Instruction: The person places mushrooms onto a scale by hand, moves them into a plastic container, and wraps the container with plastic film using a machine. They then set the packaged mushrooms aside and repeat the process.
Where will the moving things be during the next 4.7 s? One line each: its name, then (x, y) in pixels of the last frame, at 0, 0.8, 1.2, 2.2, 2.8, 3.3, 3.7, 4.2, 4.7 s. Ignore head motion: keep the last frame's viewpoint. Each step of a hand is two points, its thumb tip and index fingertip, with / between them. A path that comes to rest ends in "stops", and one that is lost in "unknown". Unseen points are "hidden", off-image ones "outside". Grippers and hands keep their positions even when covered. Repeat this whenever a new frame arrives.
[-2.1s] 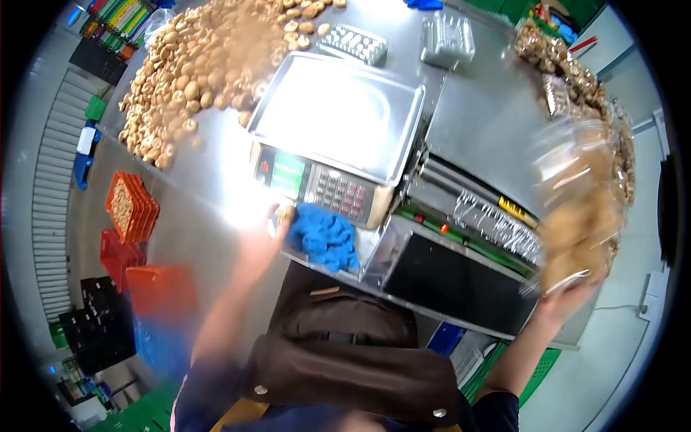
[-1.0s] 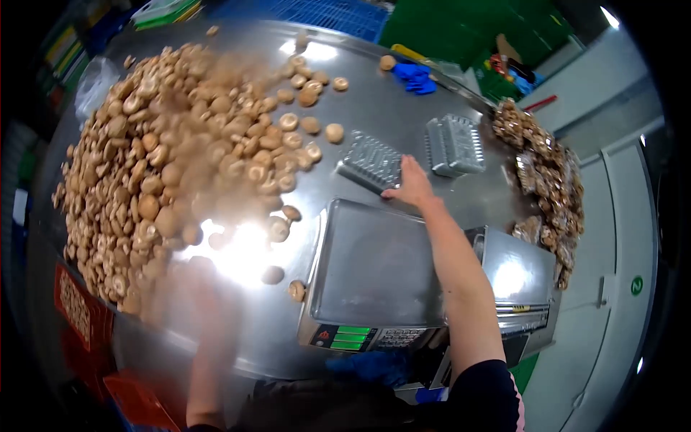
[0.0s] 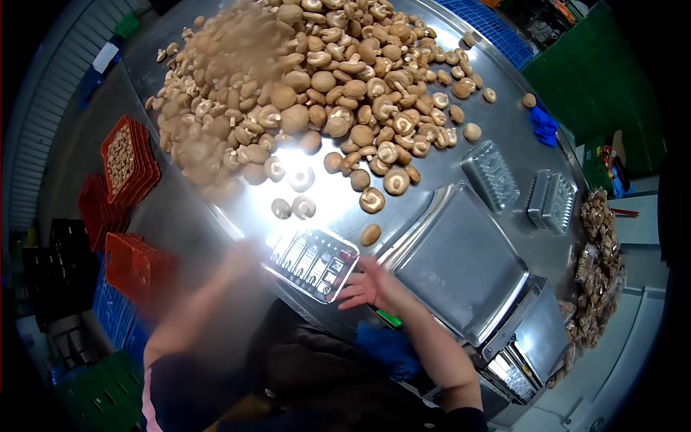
clear plastic tray for mushrooms: (311, 262) (303, 149) (323, 179) (460, 283) (469, 295) (469, 295) (469, 295) (477, 297) (453, 277)
large brown mushroom: hidden (299, 117) (307, 157) (488, 260) (500, 265) (495, 259) (520, 261) (477, 301) (473, 292)
small brown mushroom: hidden hidden hidden (404, 271) (371, 307) (318, 271) (286, 247) stops
left hand: (267, 246)/(268, 251) (272, 148)/(278, 147) (286, 187)/(289, 177) (413, 289)/(425, 257) (374, 326)/(381, 288) (323, 248)/(316, 213) (455, 308)/(479, 268) (458, 303)/(478, 276) (412, 248)/(417, 229)
right hand: (364, 254)/(342, 257) (336, 150)/(333, 145) (367, 192)/(371, 178) (472, 319)/(486, 303) (385, 329)/(408, 314) (504, 259)/(520, 247) (507, 270)/(529, 251) (462, 316)/(488, 305) (488, 296)/(495, 285)

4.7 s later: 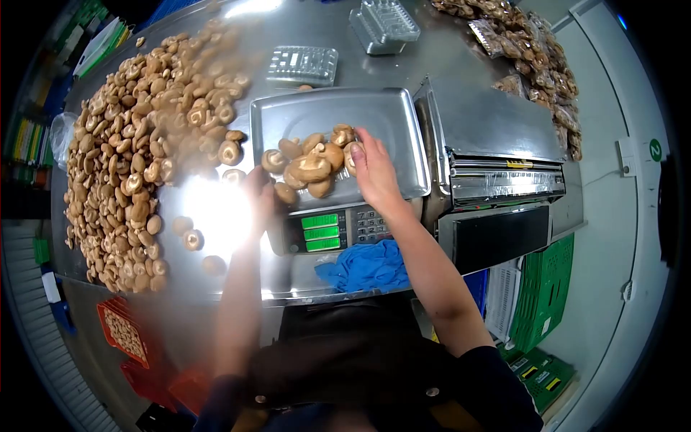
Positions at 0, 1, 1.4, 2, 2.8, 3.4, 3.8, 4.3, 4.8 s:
clear plastic tray for mushrooms: (311, 167) (519, 132) (519, 133) (519, 133) (519, 132) (515, 225) (493, 270) (484, 288) (520, 326)
large brown mushroom: (353, 158) (537, 142) (539, 140) (539, 140) (539, 141) (532, 226) (513, 271) (507, 289) (539, 314)
clear plastic wrapping film: (505, 184) (505, 184) (502, 184) (502, 181) (474, 118) (479, 222) (465, 275) (484, 179) (484, 179)
left hand: (265, 182)/(259, 167) (502, 128)/(484, 116) (495, 179)/(506, 168) (476, 189)/(492, 175) (506, 124)/(482, 97) (505, 227)/(498, 225) (438, 253)/(440, 267) (481, 274)/(475, 276) (538, 291)/(532, 279)
right hand: (357, 148)/(360, 132) (550, 131)/(543, 122) (559, 179)/(555, 167) (571, 174)/(567, 170) (536, 118)/(531, 103) (542, 219)/(541, 215) (544, 237)/(546, 255) (502, 282)/(498, 287) (510, 275)/(501, 275)

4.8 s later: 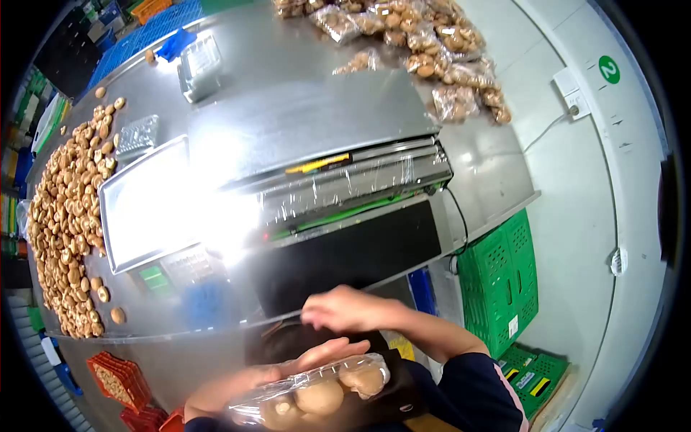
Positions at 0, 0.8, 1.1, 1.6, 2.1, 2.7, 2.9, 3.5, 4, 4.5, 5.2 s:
clear plastic tray for mushrooms: (137, 136) (137, 136) (137, 136) (137, 136) (133, 142) (130, 142) (69, 205) (89, 206) (106, 280) (113, 280) (89, 263)
left hand: (307, 355)/(329, 331) (124, 309)/(112, 296) (105, 290)/(94, 279) (120, 264)/(113, 252) (100, 267)/(90, 253) (97, 265)/(81, 253) (63, 270)/(57, 265) (98, 293)/(95, 286) (99, 306)/(107, 300) (105, 303)/(110, 298) (86, 284)/(86, 279)
right hand: (308, 321)/(302, 319) (260, 117)/(254, 118) (96, 241)/(100, 237) (86, 228)/(97, 212) (118, 155)/(114, 127) (123, 153)/(112, 123) (69, 228)/(63, 212) (79, 202)/(66, 181) (92, 267)/(93, 255) (109, 268)/(112, 256) (91, 244)/(91, 233)

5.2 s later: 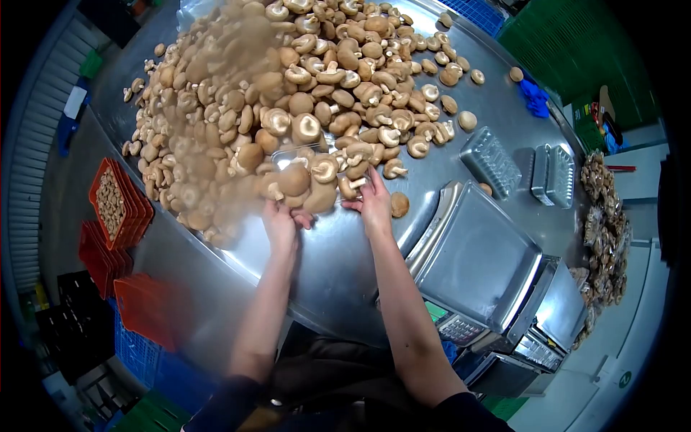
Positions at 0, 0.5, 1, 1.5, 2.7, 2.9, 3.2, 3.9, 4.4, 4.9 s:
clear plastic tray for mushrooms: (318, 181) (420, 241) (476, 276) (484, 279) (484, 279) (484, 279) (482, 270) (566, 324) stops
round brown mushroom: hidden hidden hidden hidden (488, 283) (490, 285) (480, 272) (574, 332) (575, 351) (575, 351)
clear plastic wrapping film: hidden hidden (536, 350) (536, 350) (536, 350) (536, 350) (536, 350) (536, 350) (537, 351) (574, 359)
left hand: (285, 199)/(288, 190) (369, 246)/(373, 233) (438, 270)/(437, 250) (401, 247)/(411, 227) (478, 303)/(504, 283) (471, 285)/(465, 241) (476, 279)/(459, 232) (572, 334)/(568, 304) (534, 347)/(552, 343) (582, 362)/(583, 358)
right hand: (363, 181)/(365, 164) (457, 261)/(468, 240) (495, 294)/(503, 281) (490, 315)/(512, 300) (502, 295)/(523, 274) (528, 306)/(537, 288) (512, 273)/(514, 266) (584, 329)/(583, 320) (560, 366)/(566, 359) (591, 378)/(593, 373)

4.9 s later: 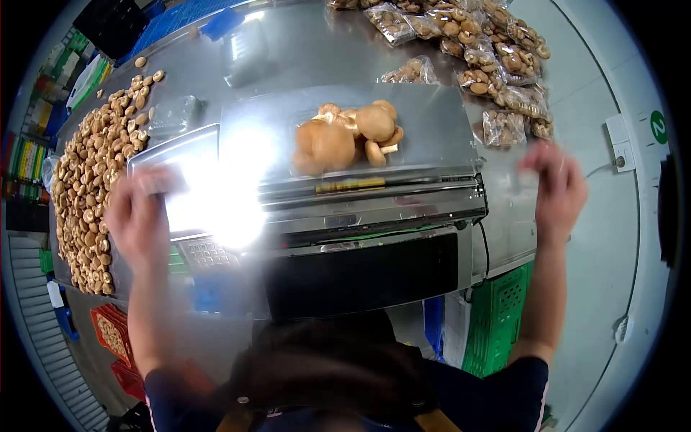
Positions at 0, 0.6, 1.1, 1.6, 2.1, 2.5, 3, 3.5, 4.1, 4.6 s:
round brown mushroom: (333, 148) (333, 148) (302, 91) (305, 92) (333, 109) (346, 130) (339, 124) (339, 124) (339, 124) (332, 149)
clear plastic wrapping film: (351, 167) (346, 122) (364, 97) (366, 107) (383, 108) (391, 122) (375, 122) (358, 117) (340, 124) (346, 131)
left hand: (141, 188)/(160, 176) (305, 110)/(290, 83) (289, 108)/(298, 71) (311, 103)/(298, 82) (326, 125)/(326, 89) (342, 157)/(339, 108) (292, 125)/(298, 89) (245, 130)/(244, 97) (222, 135)/(209, 98) (300, 113)/(290, 98)
right hand: (540, 158)/(529, 145) (392, 109)/(402, 94) (435, 92)/(449, 64) (432, 97)/(442, 69) (458, 106)/(475, 78) unknown

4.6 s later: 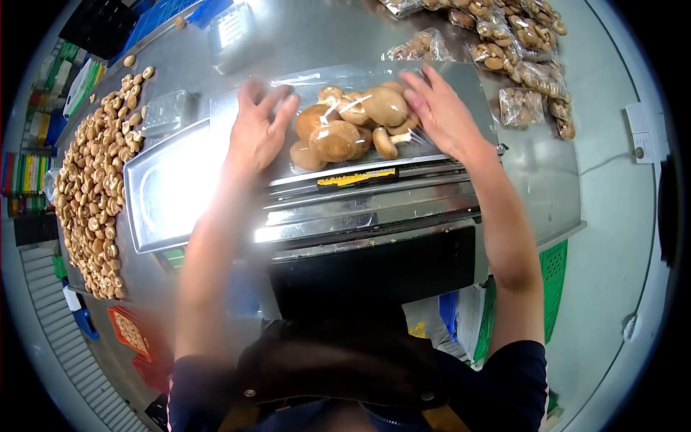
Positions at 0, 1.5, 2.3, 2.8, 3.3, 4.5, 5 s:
clear plastic tray for mushrooms: (352, 126) (309, 333) (275, 423) (357, 260) hidden hidden hidden
clear plastic tray for mushrooms: (168, 111) (168, 111) (168, 111) (168, 111) (168, 111) (161, 118) (159, 122)
round brown mushroom: (336, 140) (286, 347) (253, 431) hidden hidden hidden hidden
clear plastic wrapping film: (352, 113) (322, 326) (370, 179) (370, 179) (370, 179) hidden hidden
left hand: (295, 103)/(284, 86) (238, 313)/(238, 316) (250, 421)/(309, 412) (235, 341)/(244, 335) (172, 312)/(174, 306) (148, 223)/(142, 208) (120, 235)/(114, 230)
right hand: (410, 92)/(409, 73) (387, 310)/(391, 329) (291, 357)/(280, 347) (435, 286)/(403, 256) (140, 188)/(147, 173) (156, 131)/(154, 99) (158, 136)/(147, 106)

